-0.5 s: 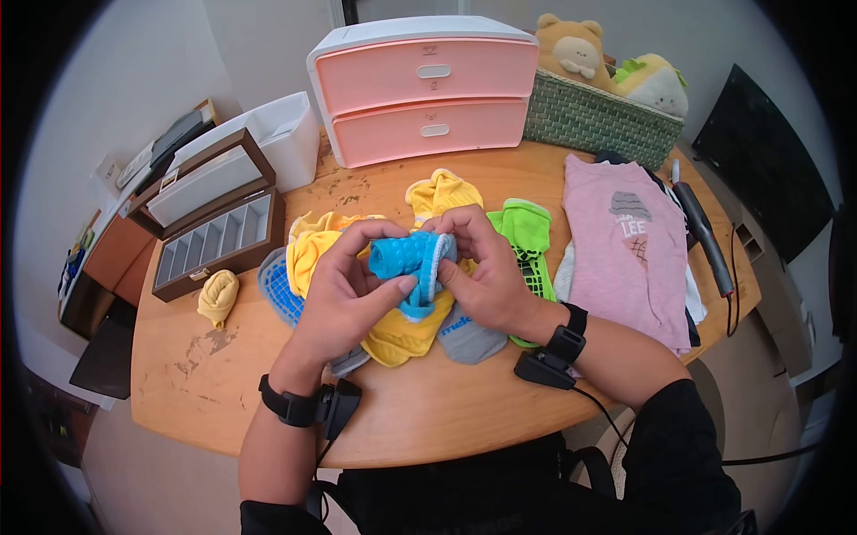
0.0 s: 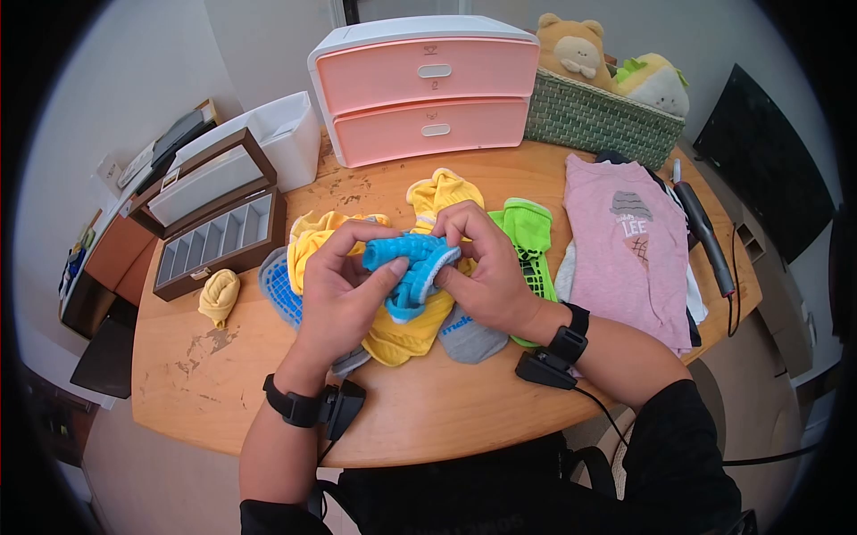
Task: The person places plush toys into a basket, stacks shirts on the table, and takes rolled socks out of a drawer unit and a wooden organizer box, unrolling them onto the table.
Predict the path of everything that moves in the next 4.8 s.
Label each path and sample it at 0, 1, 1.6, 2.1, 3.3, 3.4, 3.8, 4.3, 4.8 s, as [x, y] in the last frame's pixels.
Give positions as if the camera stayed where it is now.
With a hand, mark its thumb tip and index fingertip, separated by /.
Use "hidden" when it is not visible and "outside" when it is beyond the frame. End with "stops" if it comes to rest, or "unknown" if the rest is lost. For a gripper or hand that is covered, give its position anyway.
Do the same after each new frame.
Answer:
turquoise grip sock: [410, 267] [420, 259] [415, 266] [421, 273] [410, 246] [435, 235] [428, 253] [454, 265] [454, 265]
yellow sock with black lettering: [220, 296] [220, 296] [220, 296] [220, 296] [220, 296] [219, 294] [218, 290] [406, 242] [470, 251]
left hand: [403, 262]/[396, 234] [376, 240]/[364, 207] [337, 221]/[363, 208] [372, 231]/[364, 209] [252, 213]/[239, 207] [230, 229]/[214, 223] [229, 302]/[206, 277] [402, 270]/[388, 212] [462, 267]/[446, 219]
right hand: [430, 264]/[448, 242] [421, 271]/[421, 241] [430, 267]/[421, 254] [434, 262]/[419, 255] [460, 219]/[454, 196] [476, 205]/[470, 183] [465, 236]/[458, 222] [475, 244]/[456, 215] [487, 264]/[470, 215]

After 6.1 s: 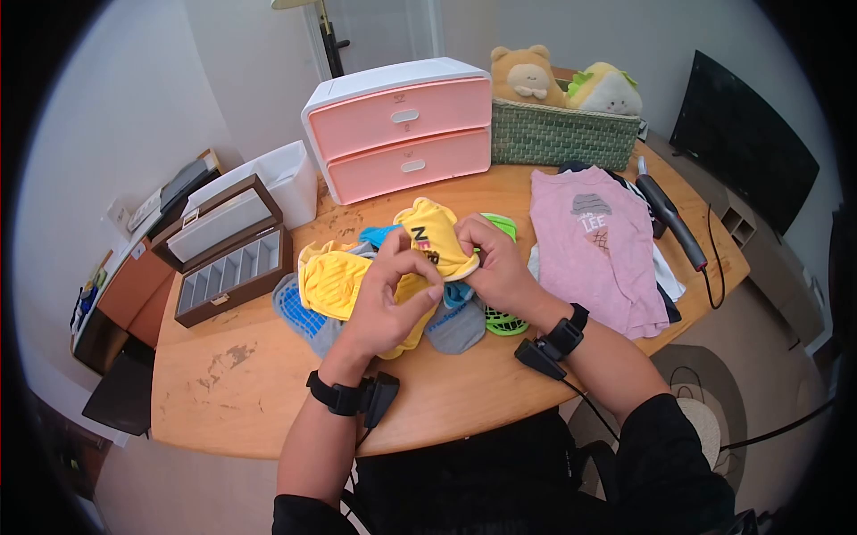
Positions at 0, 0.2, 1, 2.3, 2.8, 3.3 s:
yellow sock with black lettering: [437, 241] [433, 245] [427, 270] [425, 281] [433, 281] [494, 254]
left hand: [436, 300]/[432, 280] [437, 272]/[423, 238] [429, 278]/[410, 248] [421, 247]/[411, 229] [427, 258]/[424, 244] [431, 312]/[440, 279]
right hand: [446, 265]/[464, 253] [444, 267]/[472, 259] [438, 280]/[436, 227] [434, 293]/[433, 248] [442, 266]/[428, 269] [506, 231]/[511, 209]

